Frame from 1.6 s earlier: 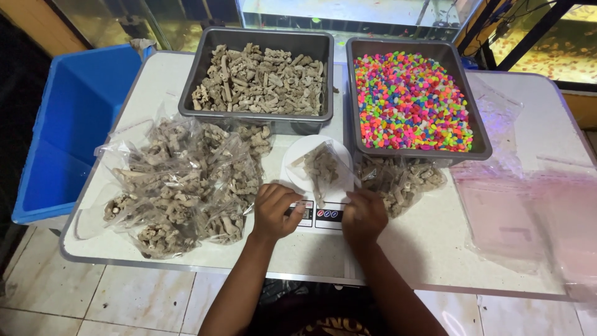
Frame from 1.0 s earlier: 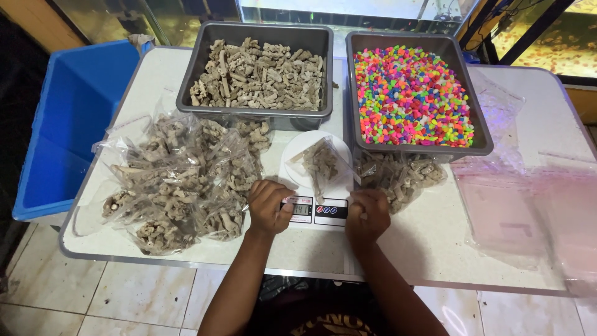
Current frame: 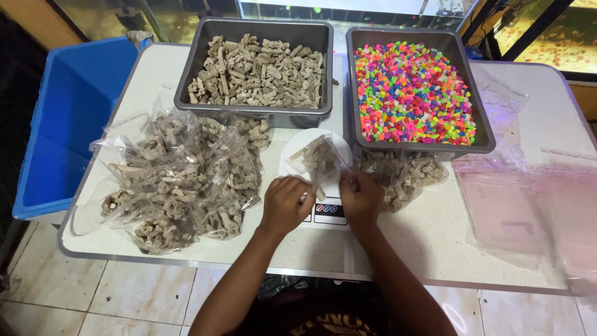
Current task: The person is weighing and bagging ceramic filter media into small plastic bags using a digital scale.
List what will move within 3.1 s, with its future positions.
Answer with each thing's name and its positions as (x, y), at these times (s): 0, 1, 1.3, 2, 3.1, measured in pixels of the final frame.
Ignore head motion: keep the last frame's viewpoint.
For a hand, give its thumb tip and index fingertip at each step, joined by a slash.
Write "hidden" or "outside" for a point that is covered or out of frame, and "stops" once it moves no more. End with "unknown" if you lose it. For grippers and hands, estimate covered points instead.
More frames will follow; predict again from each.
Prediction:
clear plastic bag of filter media: (319, 159) (318, 136) (319, 139) (318, 142) (315, 147)
left hand: (314, 188)/(313, 190) (317, 151)/(303, 132) (317, 153)/(300, 131) (315, 173)/(292, 129) (310, 149)/(301, 137)
right hand: (344, 172)/(345, 174) (345, 128)/(340, 114) (346, 128)/(350, 120) (348, 175)/(352, 170) (332, 165)/(333, 155)

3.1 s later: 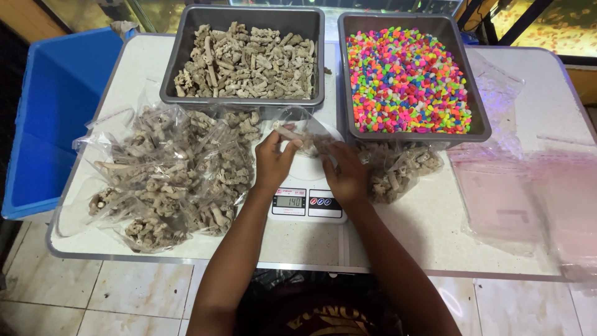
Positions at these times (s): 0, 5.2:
left hand: (302, 140)/(293, 128) (264, 146)/(257, 117)

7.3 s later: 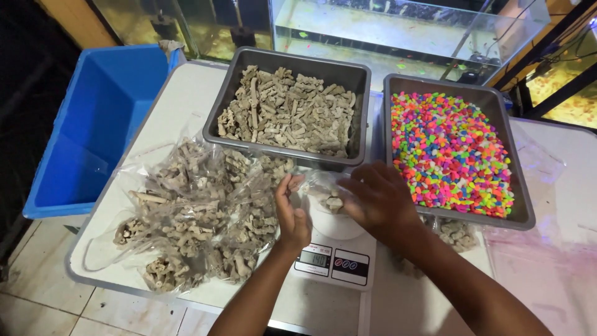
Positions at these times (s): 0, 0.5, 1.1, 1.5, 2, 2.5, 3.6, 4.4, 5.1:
clear plastic bag of filter media: (329, 196) (329, 196) (329, 196) (329, 196) (329, 196) (329, 196) (329, 196) (329, 196) (316, 188)
beige ceramic media piece: hidden hidden hidden hidden hidden hidden (301, 107) (335, 187) hidden
left hand: (299, 210)/(289, 172) (292, 207)/(282, 171) (289, 211)/(278, 173) (284, 209)/(274, 173) (280, 206)/(272, 171) (280, 210)/(274, 174) (281, 206)/(276, 174) (281, 204)/(278, 172) (276, 212)/(283, 171)
right hand: (342, 196)/(341, 187) (370, 156)/(373, 153) (368, 162)/(371, 157) (365, 165)/(369, 159) (344, 142)/(347, 136) (302, 123)/(307, 106) (299, 109)/(305, 115) (348, 195)/(335, 182) (311, 231)/(305, 215)

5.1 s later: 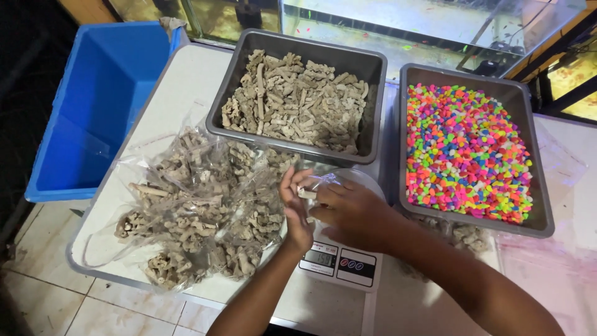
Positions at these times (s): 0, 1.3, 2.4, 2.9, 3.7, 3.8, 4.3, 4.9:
clear plastic bag of filter media: (325, 187) (349, 194) (344, 195) stops
left hand: (282, 212)/(290, 167) (304, 197)/(306, 151) (274, 193)/(307, 160) (275, 189)/(310, 162) (275, 193)/(310, 166) (276, 193)/(310, 169) (281, 192)/(312, 173) (280, 193)/(318, 166)
right hand: (318, 232)/(313, 215) (372, 187)/(365, 175) (375, 157)/(378, 151) (365, 156)/(369, 143) (337, 114)/(341, 98) (333, 109)/(339, 96) (330, 94)/(340, 98) (353, 164)/(361, 158)

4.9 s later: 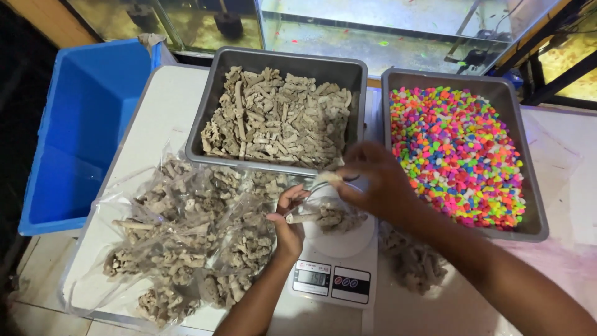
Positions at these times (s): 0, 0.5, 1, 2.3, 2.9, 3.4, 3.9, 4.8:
beige ceramic media piece: (328, 178) (332, 211) hidden hidden hidden hidden hidden hidden
beige ceramic media piece: hidden hidden hidden (282, 129) (299, 146) (317, 212) hidden hidden
left hand: (264, 218)/(303, 184) (263, 223)/(306, 184) (251, 215)/(296, 180) (255, 215)/(292, 188) (252, 214)/(294, 182) (255, 216)/(296, 183) (245, 215)/(286, 178) (288, 154)/(286, 150)
right hand: (336, 185)/(342, 178) (346, 215)/(340, 213) (356, 162)/(356, 158) (276, 134)/(276, 129) (302, 153)/(299, 143) (333, 214)/(323, 208) (337, 232)/(345, 205) (346, 251)/(352, 243)

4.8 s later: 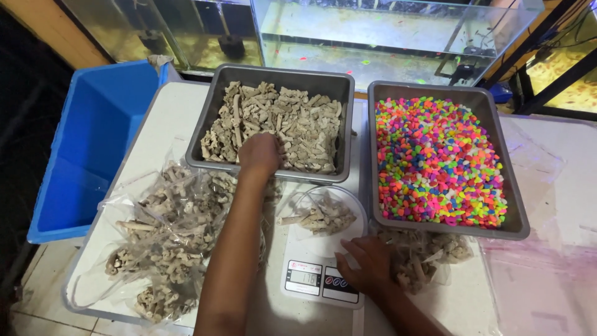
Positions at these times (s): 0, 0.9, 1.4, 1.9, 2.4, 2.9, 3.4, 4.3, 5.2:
beige ceramic media piece: hidden hidden (286, 164) (324, 203) hidden hidden hidden hidden hidden
left hand: (283, 162)/(281, 158) (295, 166)/(292, 162) (290, 173)/(297, 170) (324, 209)/(329, 196) (274, 155)/(268, 151) (268, 157)/(250, 145) (274, 164)/(267, 156) (288, 221)/(299, 208) (269, 212)/(269, 208)

